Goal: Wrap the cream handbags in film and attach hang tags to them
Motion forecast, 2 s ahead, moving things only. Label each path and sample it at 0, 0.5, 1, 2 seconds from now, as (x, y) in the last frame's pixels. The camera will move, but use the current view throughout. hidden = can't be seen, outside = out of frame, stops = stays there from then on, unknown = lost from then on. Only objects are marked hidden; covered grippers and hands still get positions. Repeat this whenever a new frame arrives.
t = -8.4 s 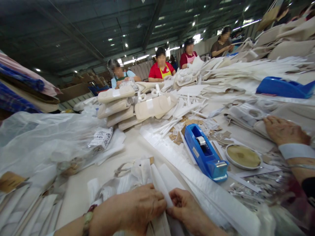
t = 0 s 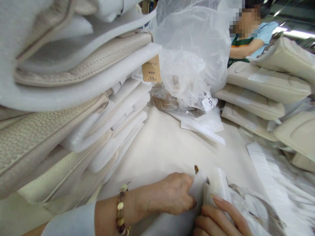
white foam strip: hidden outside (169, 235) (165, 231)

